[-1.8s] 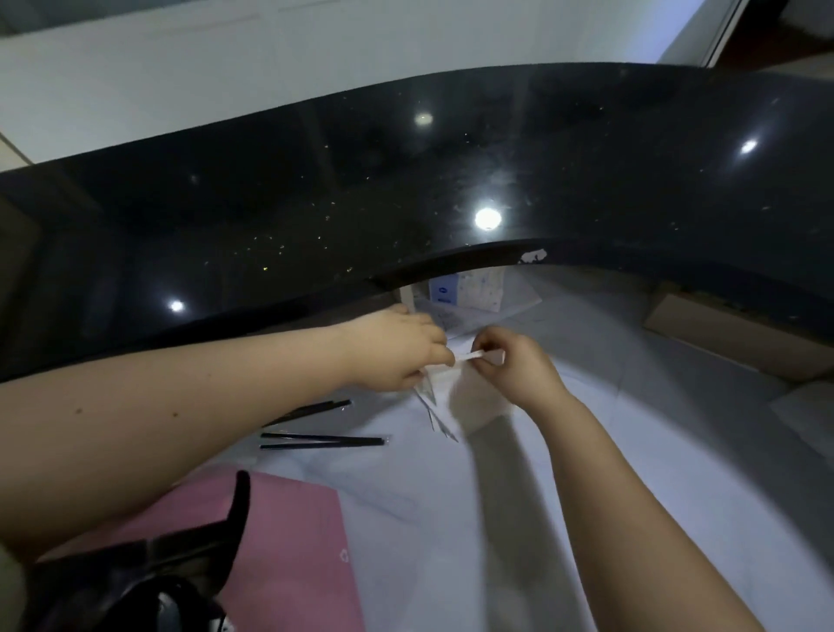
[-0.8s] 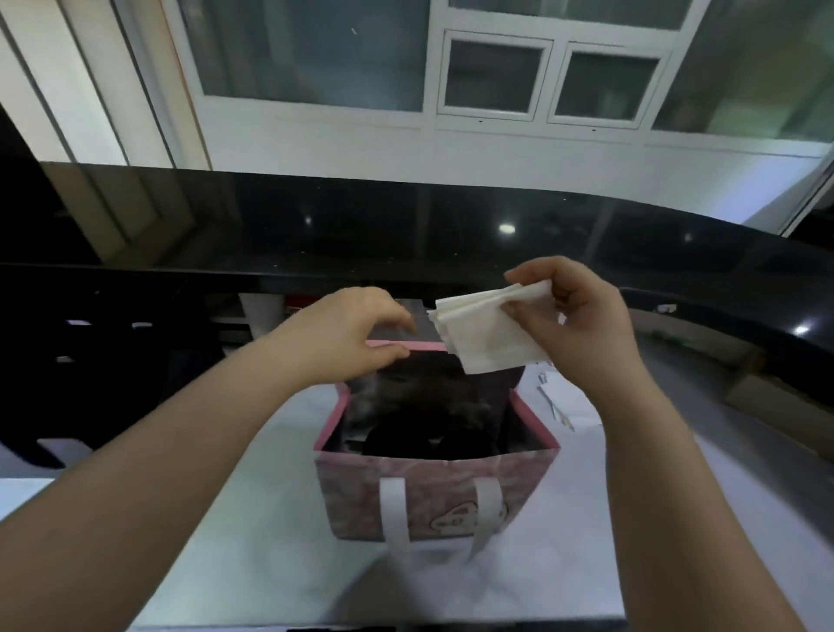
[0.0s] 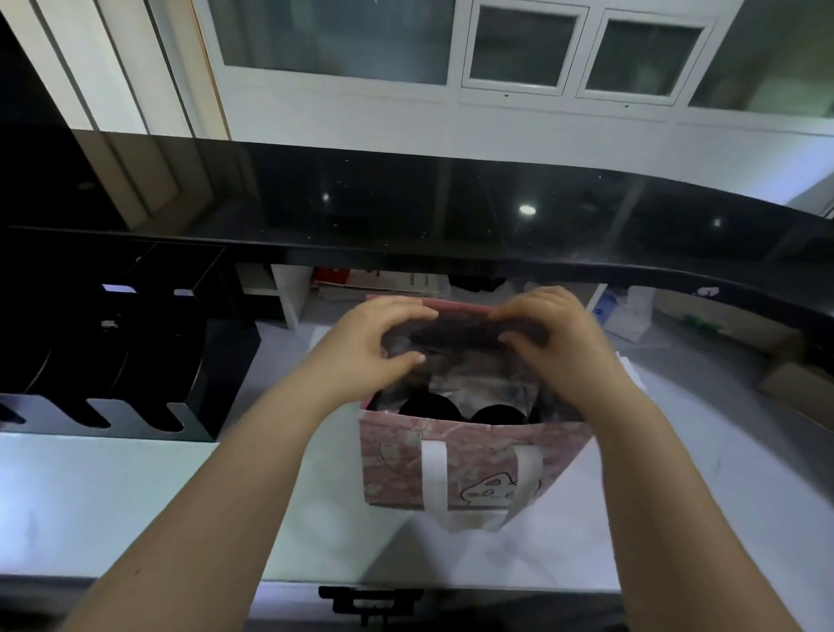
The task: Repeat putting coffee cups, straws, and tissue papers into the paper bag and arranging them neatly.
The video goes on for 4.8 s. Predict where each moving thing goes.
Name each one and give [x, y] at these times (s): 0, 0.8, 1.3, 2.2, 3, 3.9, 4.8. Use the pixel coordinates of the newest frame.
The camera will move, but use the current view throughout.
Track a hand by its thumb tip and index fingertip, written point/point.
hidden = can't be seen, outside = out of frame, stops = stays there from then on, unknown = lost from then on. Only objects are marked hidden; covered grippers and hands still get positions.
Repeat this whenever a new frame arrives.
pink cat-print bag with white handles: [467, 427] [457, 421] [449, 418] [444, 417] [447, 431] [456, 434] [463, 389]
left hand: [421, 353]/[436, 308] [396, 398]/[403, 378] [388, 383]/[385, 371] [387, 377]/[364, 358] [381, 388]/[371, 374] [426, 369]/[441, 375] [396, 329]/[400, 324]
right hand: [507, 336]/[495, 317] [531, 394]/[528, 387] [516, 386]/[523, 380] [516, 359]/[526, 337] [519, 379]/[529, 354] [462, 379]/[462, 383] [531, 328]/[517, 326]

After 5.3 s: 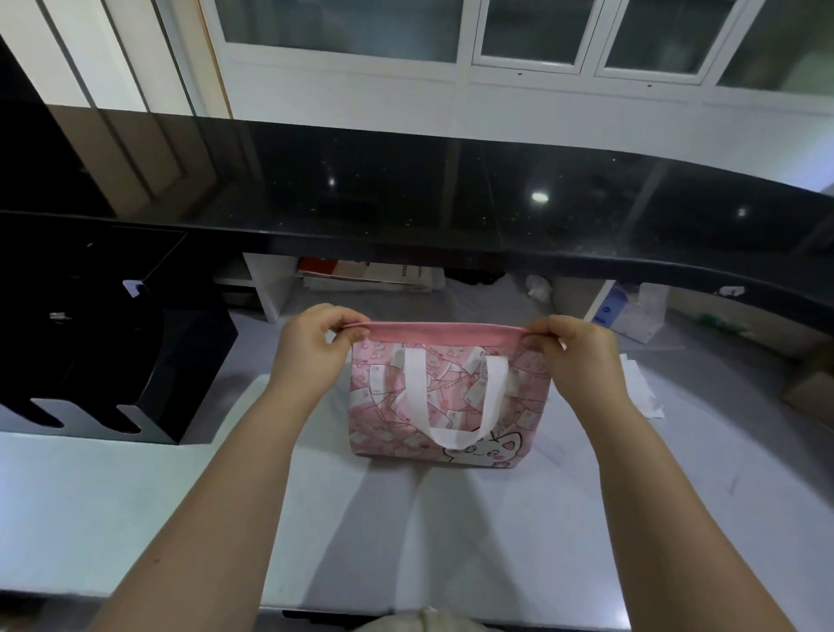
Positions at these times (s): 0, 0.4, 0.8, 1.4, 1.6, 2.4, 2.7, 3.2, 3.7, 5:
pink cat-print bag with white handles: [447, 394] [447, 388] [446, 390] [486, 440] [514, 485] outside hidden hidden hidden hidden
left hand: [363, 328]/[369, 320] [373, 423]/[355, 383] [360, 444]/[358, 412] [371, 464]/[379, 427] [393, 490]/[407, 456] outside outside unknown
right hand: [534, 337]/[519, 332] [517, 402]/[536, 362] [494, 457]/[503, 431] [532, 564]/[551, 537] outside/[597, 618] outside unknown

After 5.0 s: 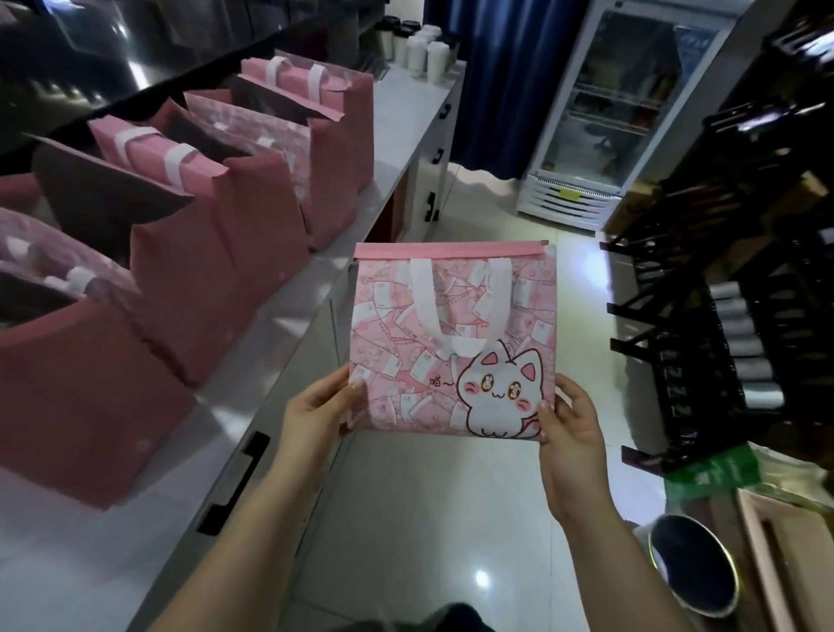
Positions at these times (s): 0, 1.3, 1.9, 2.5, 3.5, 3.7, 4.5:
pink cat-print bag with white handles: [452, 341] outside outside outside outside outside outside
left hand: [364, 381]/[362, 358] outside outside outside outside outside outside
right hand: [537, 402]/[546, 374] outside outside outside outside outside outside

